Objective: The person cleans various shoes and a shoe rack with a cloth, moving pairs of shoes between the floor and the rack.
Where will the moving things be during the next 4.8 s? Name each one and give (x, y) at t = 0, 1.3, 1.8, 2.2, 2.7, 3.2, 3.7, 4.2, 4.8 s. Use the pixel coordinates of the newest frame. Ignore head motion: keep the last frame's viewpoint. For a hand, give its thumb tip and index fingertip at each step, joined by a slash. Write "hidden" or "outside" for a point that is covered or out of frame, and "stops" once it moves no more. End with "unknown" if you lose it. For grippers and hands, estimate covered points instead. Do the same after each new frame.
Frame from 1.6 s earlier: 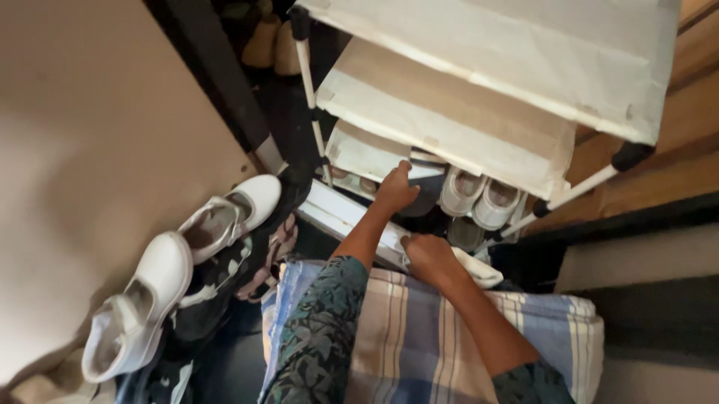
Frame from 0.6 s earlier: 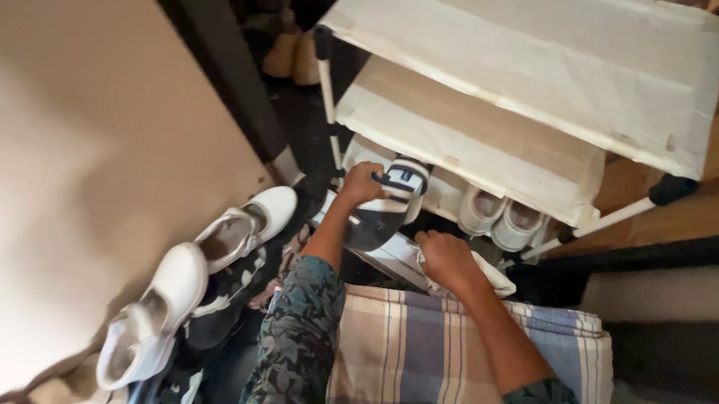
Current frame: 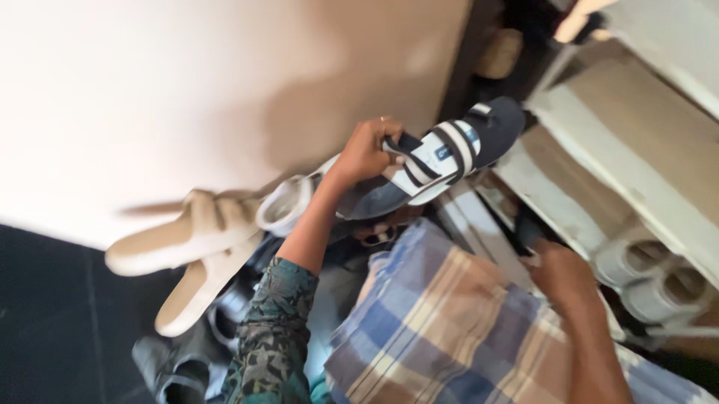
navy and white striped sandals: (433, 159) (265, 188) (231, 200) stops
white lace-up sneaker: (627, 256) (627, 256) (627, 256) (627, 256) (624, 260) (595, 243) (489, 140) (273, 123) (245, 162)
white lace-up sneaker: (665, 294) (665, 294) (665, 294) (665, 294) (657, 298) (620, 280) (501, 193) (303, 179) (267, 220)
cream cleaning cloth: (607, 314) (550, 260) (551, 275) (620, 338) (601, 355) (603, 346) (609, 339) (514, 258) (508, 252)
left hand: (401, 163)/(388, 144) (215, 200)/(188, 161) (289, 167)/(275, 136) (599, 235)/(610, 224) (628, 309)/(656, 289) (583, 258)/(608, 255) (437, 192)/(461, 179) (221, 211)/(210, 187) (190, 247)/(200, 227)
right hand: (527, 265)/(536, 251) (536, 258)/(547, 242) (544, 280)/(552, 258) (553, 281)/(553, 269) (533, 298)/(529, 293) (539, 292)/(533, 285) (535, 295)/(530, 273) (517, 262)/(509, 246) (512, 251)/(499, 240)

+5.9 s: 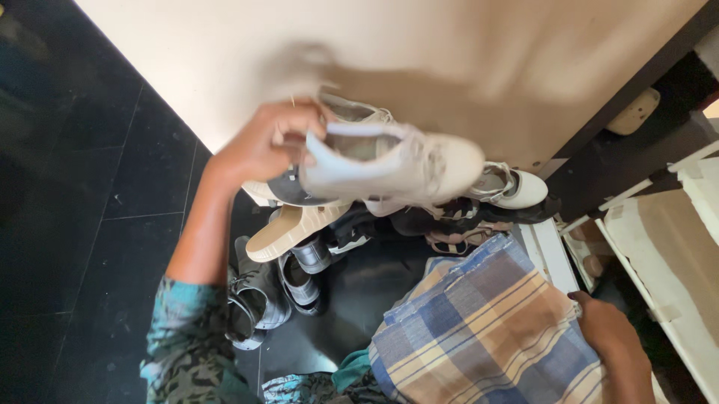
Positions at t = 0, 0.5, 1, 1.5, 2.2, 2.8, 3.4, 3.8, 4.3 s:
white lace-up sneaker: (391, 166) (403, 119) (405, 117) (415, 151) stops
cream cleaning cloth: (576, 309) (578, 312) (577, 306) (642, 335) (716, 350) (718, 335) outside (717, 338) outside
left hand: (310, 165)/(322, 147) (354, 92)/(373, 74) (345, 112)/(376, 58) (532, 157)/(555, 145) outside (718, 300)/(698, 285) (655, 268)/(650, 257) outside/(704, 302) outside/(706, 307)
right hand: (585, 313)/(571, 296) (586, 317)/(576, 297) (583, 314)/(576, 294) (668, 316)/(689, 304) outside outside outside outside outside

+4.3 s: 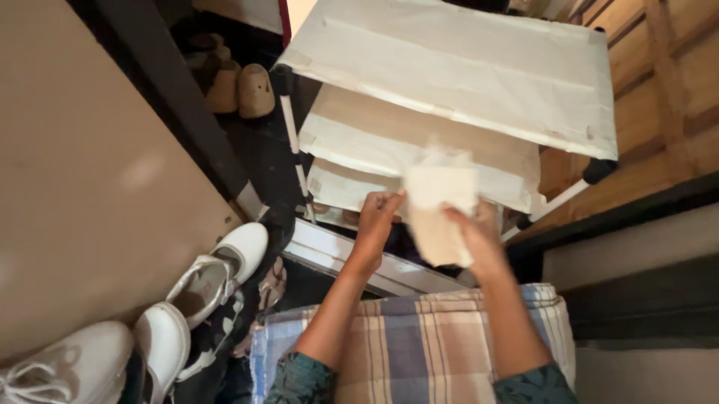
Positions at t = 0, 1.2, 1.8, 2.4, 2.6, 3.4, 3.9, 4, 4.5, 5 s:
cream cleaning cloth: (440, 204) hidden (313, 119) (350, 154) (388, 209) (422, 241) (446, 237) (444, 229) (446, 235) (440, 233)
left hand: (401, 194)/(399, 199) (341, 184)/(341, 183) (324, 186)/(322, 183) (309, 190)/(306, 186) (304, 191)/(302, 186) (348, 192)/(347, 193) (356, 191)/(352, 182) (357, 202)/(352, 189) (394, 248)/(400, 230) (416, 254)/(413, 237)
right hand: (442, 208)/(447, 194) (419, 128)/(416, 107) (341, 129)/(323, 110) (392, 174)/(365, 157) (414, 214)/(393, 211) (445, 241)/(437, 242) (466, 231)/(466, 231) (467, 225)/(464, 223) (473, 232)/(466, 231) (466, 231)/(459, 226)

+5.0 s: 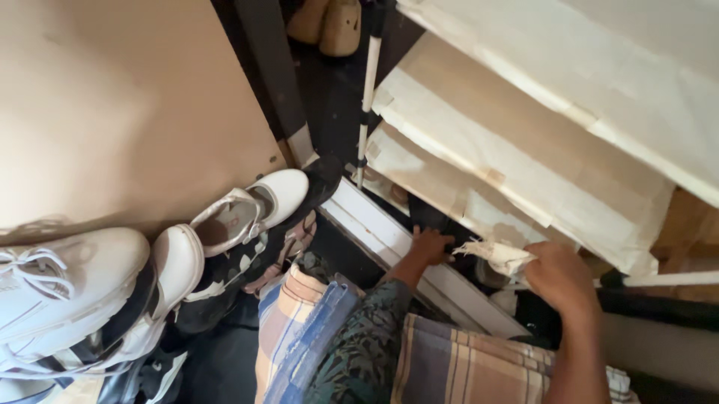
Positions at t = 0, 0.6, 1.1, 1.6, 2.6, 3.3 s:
cream cleaning cloth: (498, 256) (478, 253) (462, 259) (506, 266) (527, 235) (611, 259)
pair of black shoes: (436, 224) (422, 242) (348, 247) (348, 246) (361, 237) (361, 237)
left hand: (451, 261)/(453, 242) (430, 241)/(422, 232) (345, 260)/(349, 242) (313, 296)/(318, 288) (422, 221)/(417, 214) (407, 203)/(417, 177)
right hand: (532, 265)/(523, 255) (512, 264)/(500, 257) (498, 266)/(487, 257) (539, 278)/(531, 270) (570, 247)/(562, 234) (543, 207)/(562, 189)

